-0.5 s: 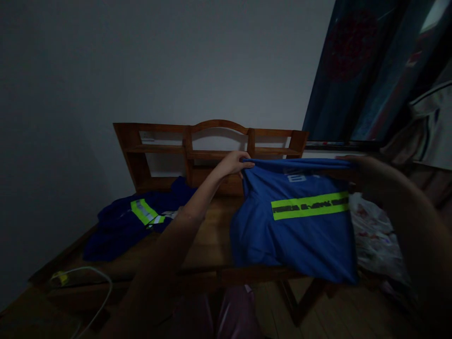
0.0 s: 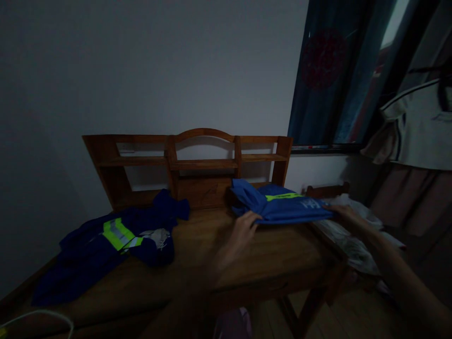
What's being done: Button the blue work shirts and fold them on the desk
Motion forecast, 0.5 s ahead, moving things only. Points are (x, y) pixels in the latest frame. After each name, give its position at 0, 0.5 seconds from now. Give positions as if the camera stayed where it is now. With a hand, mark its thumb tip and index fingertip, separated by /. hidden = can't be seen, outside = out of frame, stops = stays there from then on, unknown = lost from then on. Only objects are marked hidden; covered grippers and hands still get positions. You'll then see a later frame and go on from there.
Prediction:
light blue work shirt with neon stripe: (281, 204) (288, 233)
left hand: (259, 225)/(265, 222) (271, 215)/(265, 207)

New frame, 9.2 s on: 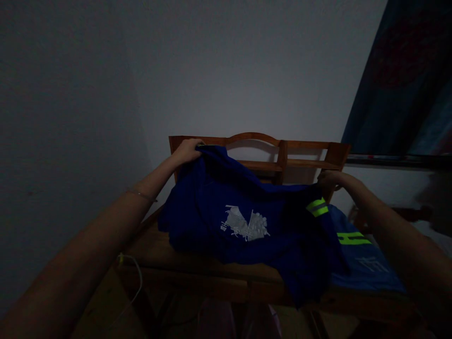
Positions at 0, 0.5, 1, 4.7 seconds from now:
dark blue work jacket with reflective stripes: (244, 218) (234, 229) (244, 220) (253, 232)
left hand: (202, 152)/(206, 147) (223, 184)/(226, 182) unknown

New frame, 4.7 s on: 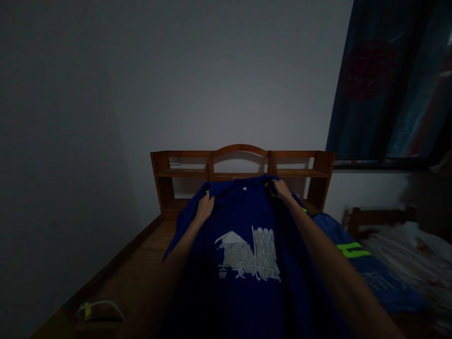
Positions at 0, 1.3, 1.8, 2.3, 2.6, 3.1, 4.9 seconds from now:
dark blue work jacket with reflective stripes: (246, 259) (251, 277) (249, 281) (246, 286) (238, 290) (240, 293) (241, 279)
left hand: (214, 194)/(215, 190) (204, 244)/(203, 241) unknown
right hand: (271, 181)/(267, 186) (310, 255)/(311, 247) unknown

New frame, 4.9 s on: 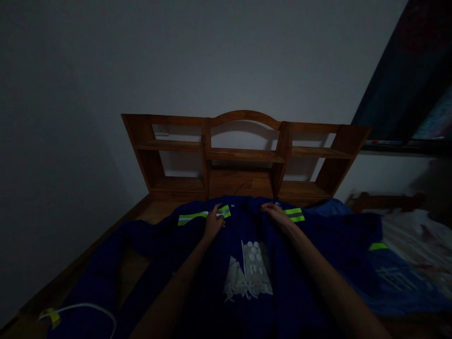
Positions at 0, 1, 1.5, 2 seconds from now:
dark blue work jacket with reflective stripes: (244, 268) (241, 282) (240, 291) (237, 274)
left hand: (222, 216)/(223, 207) (215, 299)/(219, 286) outside/(242, 336) (230, 218)/(235, 216)

